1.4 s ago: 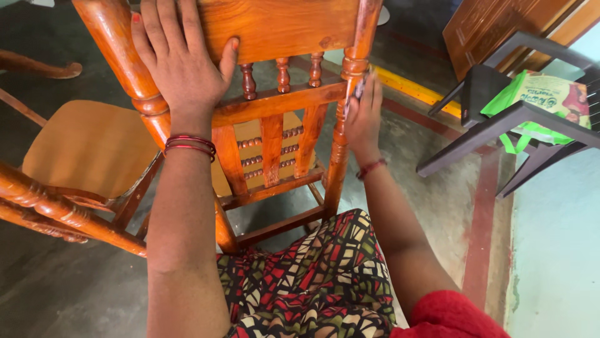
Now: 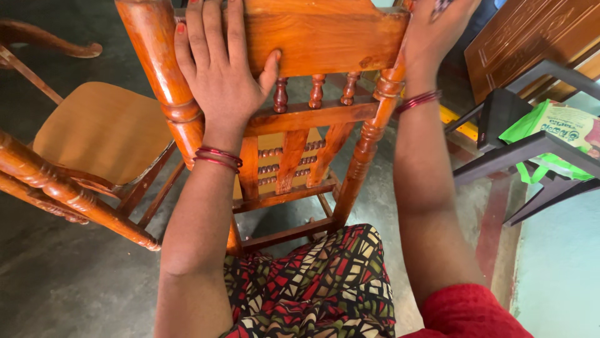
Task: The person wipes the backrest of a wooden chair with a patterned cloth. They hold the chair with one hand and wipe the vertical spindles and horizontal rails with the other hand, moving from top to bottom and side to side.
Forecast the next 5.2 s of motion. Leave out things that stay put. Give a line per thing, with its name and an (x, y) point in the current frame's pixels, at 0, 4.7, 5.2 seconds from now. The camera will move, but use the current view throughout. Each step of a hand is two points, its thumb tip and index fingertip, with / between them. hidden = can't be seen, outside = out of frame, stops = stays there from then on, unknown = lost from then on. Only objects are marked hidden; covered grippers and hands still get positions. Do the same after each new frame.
black and pink patterned cloth: (439, 7) hidden (190, 57)
wooden chair with slatted backrest: (286, 136) (286, 148) (289, 165)
left hand: (268, 52)/outside (284, 63)/(246, 18) (282, 108)/(261, 77)
right hand: outside (442, 24)/(444, 23) (132, 23)/(170, 22)

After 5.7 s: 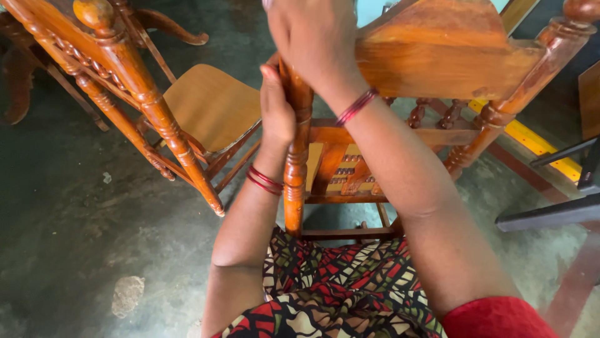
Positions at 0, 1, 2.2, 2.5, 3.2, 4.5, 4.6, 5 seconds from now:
black and pink patterned cloth: (338, 73) (366, 125) (494, 104) (486, 104) (443, 143) (448, 120) (442, 139) (443, 127)
wooden chair with slatted backrest: (366, 150) (385, 136) (382, 125) (382, 125) (382, 118) (368, 122) (366, 121) (362, 117)
left hand: (262, 65)/(292, 41) (316, 117)/(301, 92) (351, 90)/(331, 84) (358, 99)/(330, 77) (352, 103)/(327, 69) (307, 82)/(290, 90) (307, 81)/(291, 90) (306, 88)/(279, 83)

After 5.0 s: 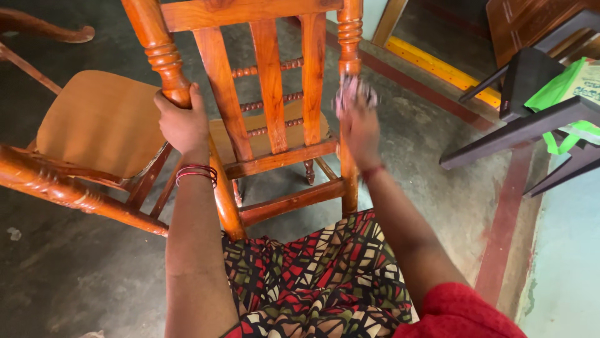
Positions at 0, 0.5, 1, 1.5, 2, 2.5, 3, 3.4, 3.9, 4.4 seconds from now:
black and pink patterned cloth: (354, 94) (353, 62) (357, 131) (352, 56) (345, 132) (359, 127) (303, 190) (281, 205) (279, 166) (283, 150)
wooden chair with slatted backrest: (272, 103) (271, 105) (273, 105) (273, 105) (276, 111) (278, 122) (277, 138) (277, 140) (270, 131) (269, 123)
left hand: (196, 87)/(164, 88) (195, 87)/(162, 88) (195, 86)/(163, 88) (195, 88)/(162, 89) (196, 88)/(164, 89) (195, 89)/(163, 91) (194, 95)/(163, 100) (195, 99)/(173, 107) (196, 96)/(156, 98) (195, 95)/(155, 91)
right hand: (343, 111)/(349, 90) (338, 76)/(338, 56) (347, 136)/(350, 125) (358, 48)/(366, 33) (341, 141)/(362, 119) (363, 141)/(369, 126) (302, 196)/(298, 189) (289, 214)/(277, 202) (287, 173)/(276, 162) (288, 158)/(282, 153)

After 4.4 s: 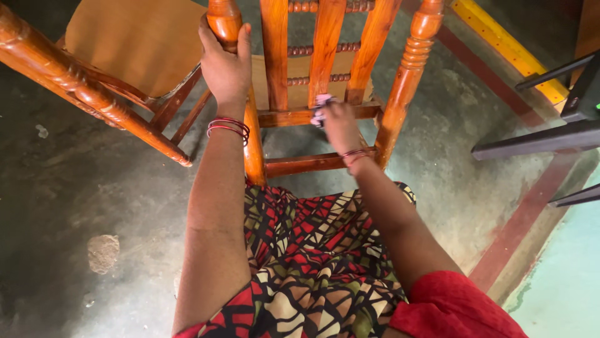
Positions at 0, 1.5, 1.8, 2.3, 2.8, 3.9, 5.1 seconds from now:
black and pink patterned cloth: (323, 109) (294, 37) (284, 1) (266, 55) (240, 76) (248, 57) (262, 171)
wooden chair with slatted backrest: (321, 75) (320, 65) (323, 55) (319, 53) (323, 64) stops
left hand: (248, 26)/(206, 13) (248, 34)/(207, 18) (246, 37)/(205, 18) (212, 36)/(217, 19) (211, 59)/(238, 56) (194, 1)/(232, 6) (239, 101)/(256, 102)
right hand: (326, 118)/(322, 112) (299, 55)/(302, 31) (269, 31)/(252, 4) (277, 70)/(260, 50) (232, 102)/(220, 80) (235, 70)/(255, 42) (267, 177)/(254, 164)

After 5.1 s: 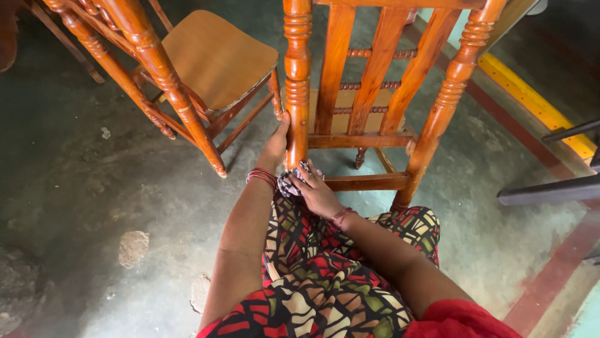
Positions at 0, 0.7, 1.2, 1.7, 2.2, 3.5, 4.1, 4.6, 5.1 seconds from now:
black and pink patterned cloth: (296, 180) (303, 175) (390, 174) (318, 132) (374, 140) (397, 37) (442, 3) (395, 109) (490, 39)
wooden chair with slatted backrest: (366, 94) (364, 95) (369, 100) (368, 93) (367, 91) (369, 82) stops
left hand: (284, 115)/(298, 119) (313, 65)/(278, 41) (314, 67)/(280, 45) (311, 67)/(277, 44) (312, 67)/(278, 45) (313, 70)/(277, 48) stops
right hand: (300, 187)/(290, 172) (308, 185)/(301, 178) (386, 179)/(385, 177) (321, 138)/(318, 130) (377, 140)/(377, 130) (394, 61)/(412, 28) (440, 22)/outside (395, 117)/(402, 96) (482, 46)/(500, 22)

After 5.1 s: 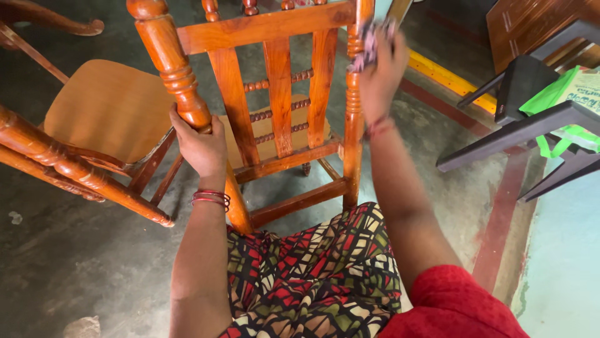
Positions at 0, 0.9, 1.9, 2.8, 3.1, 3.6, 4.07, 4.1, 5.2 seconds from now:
black and pink patterned cloth: (371, 47) (352, 57) (354, 163) (356, 165) (354, 178) (384, 130) (355, 112) (353, 117) (365, 64)
wooden chair with slatted backrest: (280, 111) (282, 108) (285, 111) (291, 131) (289, 131) (287, 129) (286, 121) (286, 121) (281, 110)
right hand: (367, 54)/(375, 31) (348, 69)/(370, 37) (342, 162)/(357, 152) (344, 160)/(369, 145) (345, 176)/(357, 170) (376, 126)/(383, 124) (346, 118)/(372, 97) (345, 124)/(370, 104) (354, 65)/(361, 51)

